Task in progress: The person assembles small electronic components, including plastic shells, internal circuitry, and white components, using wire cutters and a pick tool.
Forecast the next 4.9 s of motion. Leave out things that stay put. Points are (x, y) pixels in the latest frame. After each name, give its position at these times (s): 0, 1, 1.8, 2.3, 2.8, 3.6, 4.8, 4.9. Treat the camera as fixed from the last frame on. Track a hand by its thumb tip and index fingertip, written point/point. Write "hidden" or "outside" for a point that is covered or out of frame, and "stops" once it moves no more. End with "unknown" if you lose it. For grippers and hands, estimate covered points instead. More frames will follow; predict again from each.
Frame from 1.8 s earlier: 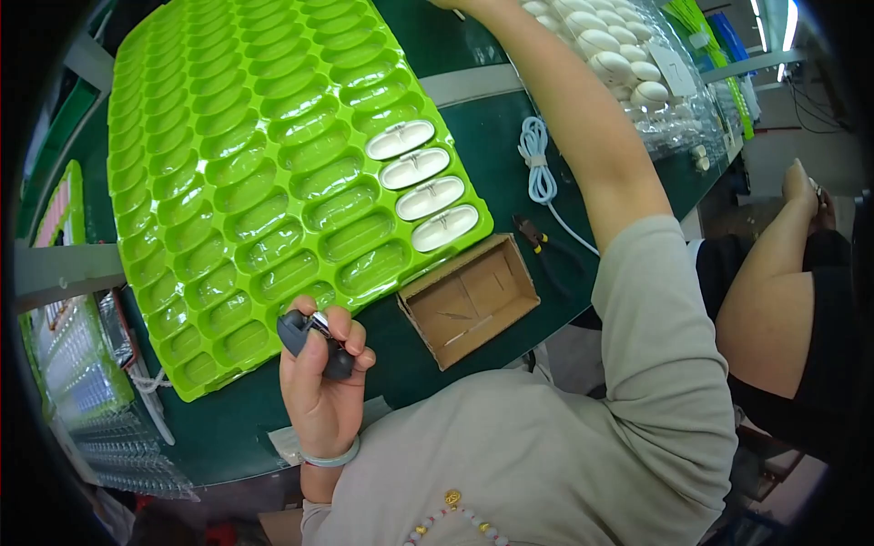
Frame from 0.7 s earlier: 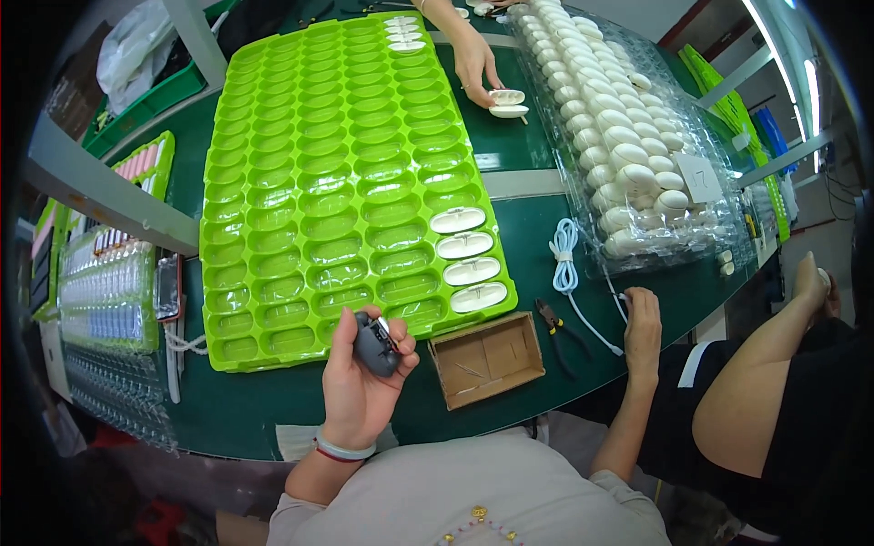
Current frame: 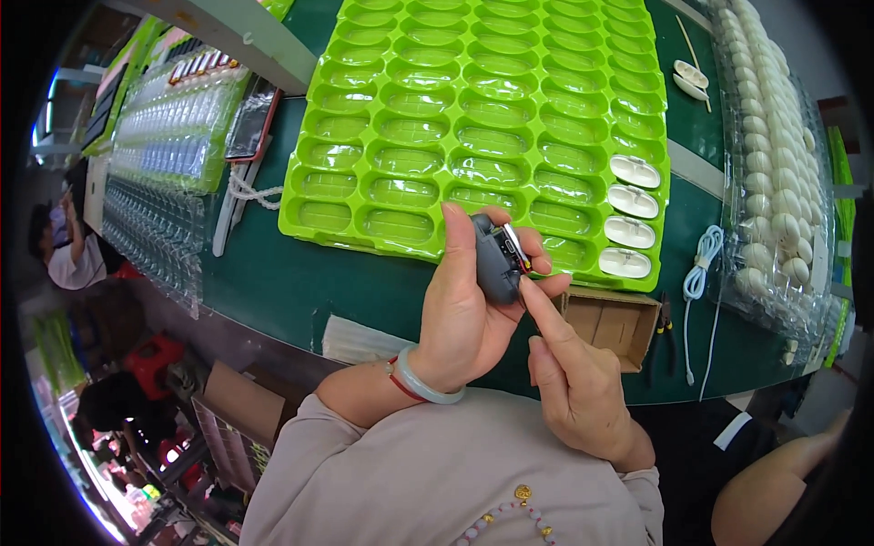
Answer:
dark gray earbud case: (497, 258) (479, 256) (476, 259) (472, 257) (470, 256) (472, 255) (456, 366) (455, 365)
left hand: (433, 211)/(506, 220) (418, 210)/(482, 218) (417, 211)/(478, 220) (417, 213)/(474, 219) (416, 212)/(473, 218) (418, 211)/(474, 220) (470, 313)/(495, 370) (466, 313)/(494, 367)
right hand: (530, 354)/(529, 285) (520, 348)/(506, 286) (506, 358)/(504, 290) (503, 355)/(501, 287) (500, 355)/(500, 286) (502, 350)/(502, 286) (525, 412)/(492, 365) (523, 412)/(491, 365)

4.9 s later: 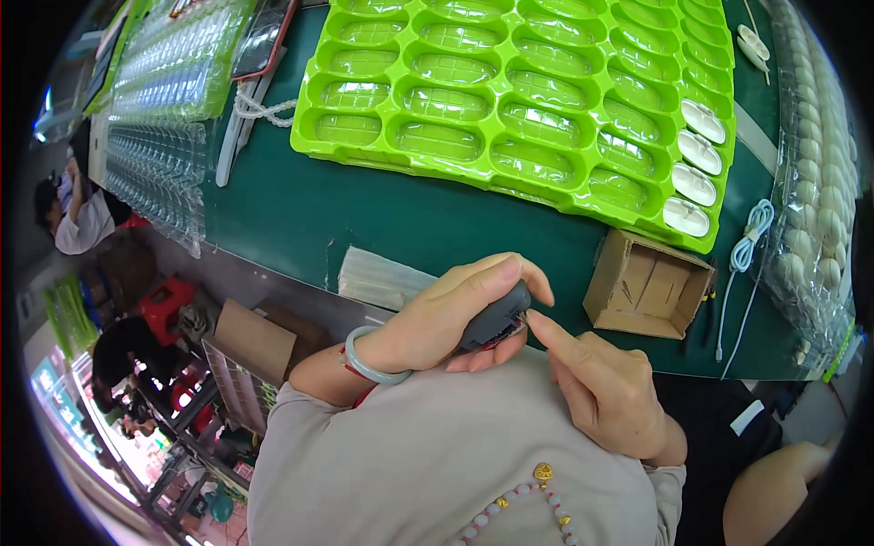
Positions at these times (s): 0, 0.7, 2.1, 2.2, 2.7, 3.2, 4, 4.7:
dark gray earbud case: (497, 317) (496, 320) (498, 341) (501, 333) (535, 276) (842, 258) (801, 373) hidden
white-handled pick tool: hidden hidden hidden hidden (612, 323) (617, 330) (635, 340) hidden
left hand: (516, 257)/(538, 322) (517, 268)/(530, 325) (533, 302)/(528, 355) (529, 287)/(534, 346) (529, 194)/(582, 267) unknown
right hand: (561, 375)/(539, 320) (547, 373)/(527, 323) (566, 395)/(529, 349) (567, 396)/(535, 345) (579, 358)/(604, 317) (603, 327)/(596, 304) (622, 345)/(616, 339) (638, 355)/(633, 334)

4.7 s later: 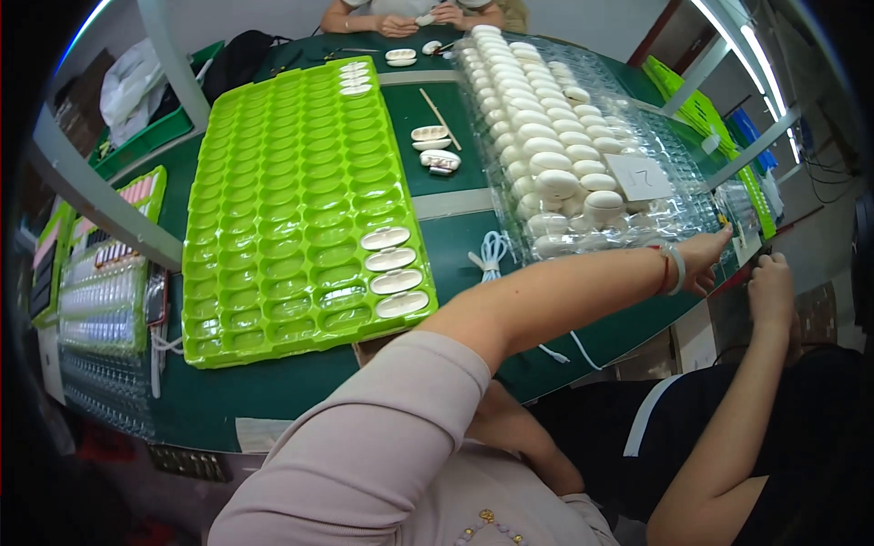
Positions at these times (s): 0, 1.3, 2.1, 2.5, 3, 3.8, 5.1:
white-handled pick tool: hidden (555, 307) (380, 344) (398, 330) (379, 384) (323, 363) hidden
white earbud case insert with battery and circuitry: (440, 164) (451, 155) (338, 334) (352, 362) (307, 341) (298, 335) (284, 348)
white oval earbud case lid: (440, 157) (452, 149) (317, 332) (335, 368) (289, 347) (280, 341) (277, 347)
left hand: (721, 225)/(713, 262) (455, 171)/(452, 148) (316, 303)/(345, 298) (332, 329)/(378, 319) (267, 303)/(305, 313) (241, 316)/(284, 313) (208, 313)/(250, 313)
right hand: (438, 406)/(437, 396) (557, 319)/(560, 304) (343, 377)/(357, 301) (372, 336)/(355, 308) (385, 392)/(357, 354) (353, 396)/(319, 354) (367, 418)/(332, 371)

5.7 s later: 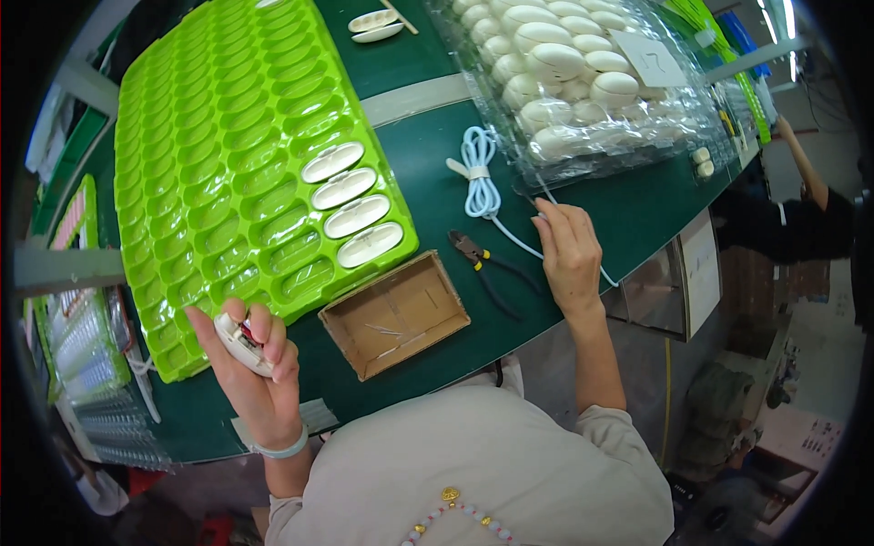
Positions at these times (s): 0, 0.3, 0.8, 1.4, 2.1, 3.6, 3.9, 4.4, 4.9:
wire cutters with dark and yellow handles: (486, 265) (486, 265) (483, 265) (443, 372) (410, 377) (426, 337) (432, 332) (436, 321) (440, 300)
white earbud case insert with battery and circuitry: (247, 341) (271, 336) (328, 356) (363, 384) (337, 379) (309, 374) (321, 361) (309, 365) (328, 353)
white oval earbud case lid: (239, 349) (260, 342) (314, 356) (352, 385) (327, 382) (297, 380) (309, 368) (297, 372) (315, 365)
left hand: (189, 314)/(234, 320) (211, 300)/(264, 313) (277, 305)/(338, 331) (393, 399)/(391, 378) (385, 406)/(340, 356) (275, 340)/(324, 342) (291, 333)/(335, 317) (270, 352)/(315, 324) (281, 325)/(339, 301)
right hand: (540, 225)/(545, 206) (522, 229)/(533, 209) (485, 314)/(499, 269) (480, 400)/(452, 370) (450, 410)/(421, 374) (464, 362)/(430, 309) (488, 342)/(440, 302) (490, 340)/(463, 318) (446, 371)/(435, 306)

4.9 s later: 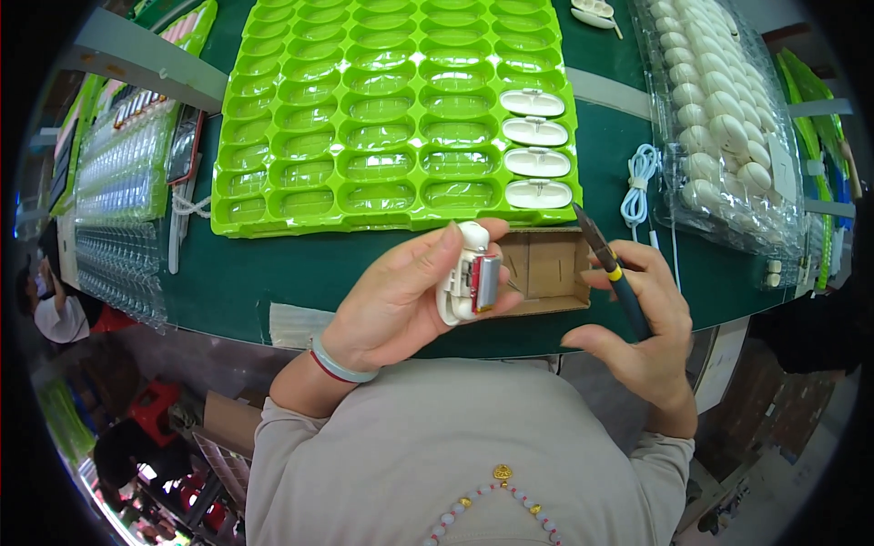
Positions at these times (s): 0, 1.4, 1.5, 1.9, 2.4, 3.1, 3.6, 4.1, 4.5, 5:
wire cutters with dark and yellow handles: (616, 274) (564, 212) (573, 207) (570, 201) (509, 201) (562, 228) (671, 196) (677, 210) (674, 216) (662, 208)
white earbud case insert with battery and circuitry: (471, 276) (490, 240) (491, 240) (493, 238) (480, 223) (510, 223) (621, 197) (634, 211) (633, 216) (618, 212)
white oval earbud case lid: (449, 281) (471, 237) (468, 238) (464, 233) (457, 222) (478, 226) (477, 238) (521, 68) (529, 85) (533, 85)
left hand: (443, 224)/(503, 230) (473, 259)/(473, 206) (467, 256)/(478, 216) (460, 244)/(471, 211) (460, 242)/(469, 200) (505, 260)/(488, 192) (486, 256)/(483, 190) (511, 80)/(504, 58) (511, 83)/(508, 72) (518, 85)/(524, 74)
right hand: (569, 340)/(598, 277) (519, 280)/(558, 224) (527, 277)/(573, 219) (540, 258)/(587, 181) (494, 250)/(515, 201) (525, 261)/(548, 199) (630, 221)/(640, 186) (642, 230)/(649, 200) (640, 235)/(647, 207) (626, 231)/(634, 200)

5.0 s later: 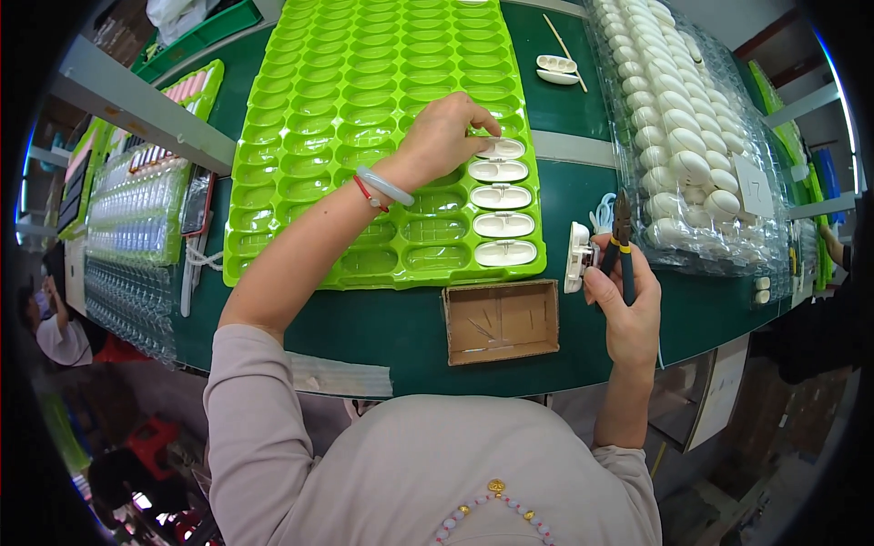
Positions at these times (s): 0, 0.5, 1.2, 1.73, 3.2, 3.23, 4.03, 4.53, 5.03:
wire cutters with dark and yellow handles: (620, 248) (612, 235) (555, 249) (595, 241) (545, 229) (546, 229) (556, 241) (510, 250) (657, 324)
white earbud case insert with battery and circuitry: (579, 258) (570, 243) (178, 195) (134, 162) (147, 157) (147, 157) (142, 157) hidden hidden
left hand: (487, 149)/(492, 138) (479, 148)/(497, 129) (208, 218)/(201, 202) (139, 160)/(132, 168) (149, 156)/(144, 166) (149, 156)/(144, 166) (140, 164)/(143, 151) unknown
right hand: (586, 275)/(595, 245) (577, 261)/(586, 228) (519, 275)/(519, 242) (567, 263)/(569, 242) (529, 248)/(528, 236) (529, 248)/(529, 236) (534, 259)/(536, 239) (499, 274)/(514, 244) (632, 326)/(662, 315)

